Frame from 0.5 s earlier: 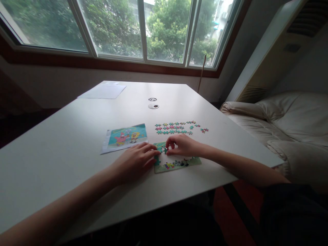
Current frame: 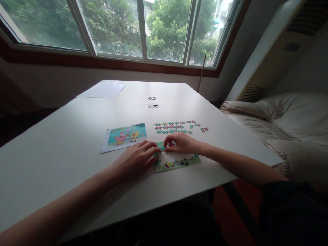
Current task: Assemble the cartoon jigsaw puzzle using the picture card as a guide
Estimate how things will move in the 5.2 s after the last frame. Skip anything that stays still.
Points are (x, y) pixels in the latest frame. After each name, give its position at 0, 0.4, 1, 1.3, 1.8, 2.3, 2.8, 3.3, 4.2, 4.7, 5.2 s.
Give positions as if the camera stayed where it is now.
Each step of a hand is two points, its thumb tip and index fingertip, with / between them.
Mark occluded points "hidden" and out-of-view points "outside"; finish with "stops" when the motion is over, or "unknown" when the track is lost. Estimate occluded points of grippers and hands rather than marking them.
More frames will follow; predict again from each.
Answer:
right hand: (165, 151)/(165, 147) (167, 149)/(167, 147) (168, 147)/(168, 147) (169, 149)/(169, 150) (189, 120)/(188, 121) (200, 122)/(199, 123) (198, 122)/(197, 123) (183, 129)/(178, 129) (178, 128)/(177, 126) stops

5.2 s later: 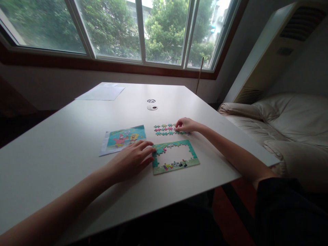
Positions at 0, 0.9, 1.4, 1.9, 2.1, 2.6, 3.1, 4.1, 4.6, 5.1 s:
pink and teal jigsaw piece: (176, 129) (161, 149) (158, 155) (161, 156) stops
left hand: (152, 157)/(157, 153) (151, 156)/(155, 153) (150, 156)/(154, 155) (151, 160)/(158, 159) (151, 160)/(158, 160) (151, 162)/(158, 159) (151, 162)/(156, 160) stops
right hand: (176, 131)/(177, 129) (166, 151)/(161, 147) (162, 156)/(158, 154) (164, 153)/(163, 152) (162, 155)/(163, 154) (162, 156)/(163, 153) (189, 150)/(189, 144) (189, 150)/(189, 145) (178, 130)/(177, 130) (172, 132)/(171, 128)

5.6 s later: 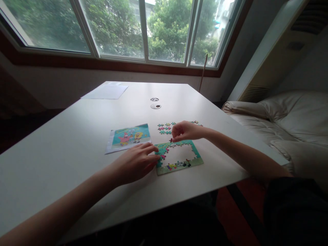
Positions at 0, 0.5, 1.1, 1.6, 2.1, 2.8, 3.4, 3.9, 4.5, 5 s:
bright pink jigsaw piece: (171, 141) (169, 160) stops
pink jigsaw piece: (161, 128) (161, 128) (161, 128) (161, 128) (161, 128) (162, 129) (172, 139) (176, 157) (172, 156) (173, 157)
left hand: (156, 161)/(161, 161) (156, 161)/(162, 162) (156, 161)/(162, 162) (156, 161)/(162, 160) (157, 162)/(162, 160) (156, 161)/(161, 160) (156, 160)/(161, 158) (162, 172)/(171, 167) (163, 172)/(172, 168) (157, 161)/(164, 157)
right hand: (173, 142)/(175, 140) (170, 163)/(169, 160) (170, 150)/(170, 149) (163, 129)/(163, 128) (164, 130)/(163, 129) (164, 131)/(164, 129) (174, 140)/(172, 140) (177, 157)/(172, 156) (173, 159)/(171, 158) (182, 134)/(182, 134)

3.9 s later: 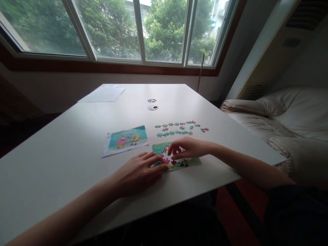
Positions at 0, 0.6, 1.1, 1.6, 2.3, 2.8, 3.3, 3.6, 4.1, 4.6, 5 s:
teal patterned jigsaw piece: (197, 125) (197, 125) (197, 125) (197, 125) (197, 125) (199, 126) (195, 124) (177, 138) (164, 150) (162, 147) (161, 147)
left hand: (159, 173)/(169, 168) (160, 173)/(169, 169) (154, 163)/(161, 158) (151, 159)/(156, 157) (150, 159)/(156, 158) (150, 159)/(156, 158) (151, 159)/(156, 158) (157, 156)/(161, 157) (163, 154)/(162, 157) (162, 151)/(161, 154) (161, 150)/(161, 154)
right hand: (174, 159)/(169, 157) (170, 160)/(168, 160) (179, 135)/(179, 135) (193, 123)/(192, 123) (199, 127)/(200, 125) (199, 127)/(200, 126) (195, 126)/(195, 124) (180, 138)/(178, 134) (167, 150)/(165, 147) (165, 147)/(165, 145) (164, 153)/(165, 145)

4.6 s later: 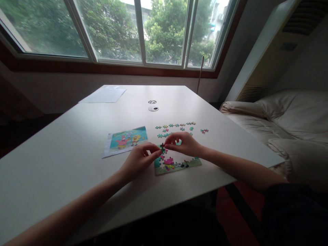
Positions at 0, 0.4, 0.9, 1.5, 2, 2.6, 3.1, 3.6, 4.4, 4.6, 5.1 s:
teal patterned jigsaw piece: (162, 147) (162, 148) (163, 152) (162, 147) (168, 150) (166, 154) stops
left hand: (162, 152)/(162, 155) (162, 151)/(161, 154) (162, 151)/(161, 153) (162, 150)/(160, 153) (159, 154)/(162, 153) stops
right hand: (165, 148)/(166, 146) (164, 153)/(165, 146) (167, 155)/(167, 154) (165, 146)/(166, 147) (170, 147)/(171, 147) (167, 151)/(168, 147) (168, 153)/(167, 150) (168, 154)/(167, 151) (183, 129)/(183, 128) (184, 130)/(183, 129) (179, 132)/(178, 129)

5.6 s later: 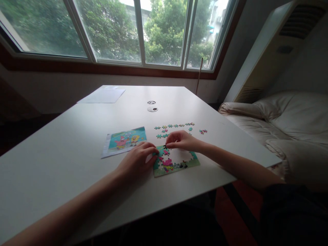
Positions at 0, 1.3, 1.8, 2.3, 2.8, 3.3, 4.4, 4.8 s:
teal multicolored jigsaw piece: (166, 147) (160, 148) (160, 147) (161, 148) (160, 149) (160, 147) (175, 162) (174, 162)
left hand: (157, 156)/(160, 156) (157, 149)/(158, 152) (158, 149)/(158, 152) (158, 149)/(158, 150) (158, 151)/(157, 153) (158, 150)/(157, 152) (164, 171)/(170, 166) (165, 174)/(173, 164)
right hand: (166, 148)/(166, 146) (163, 154)/(163, 147) (162, 152)/(163, 145) (165, 151)/(164, 145) (164, 151)/(165, 149) (163, 149)/(165, 148) (180, 161)/(181, 161) (179, 161)/(179, 160)

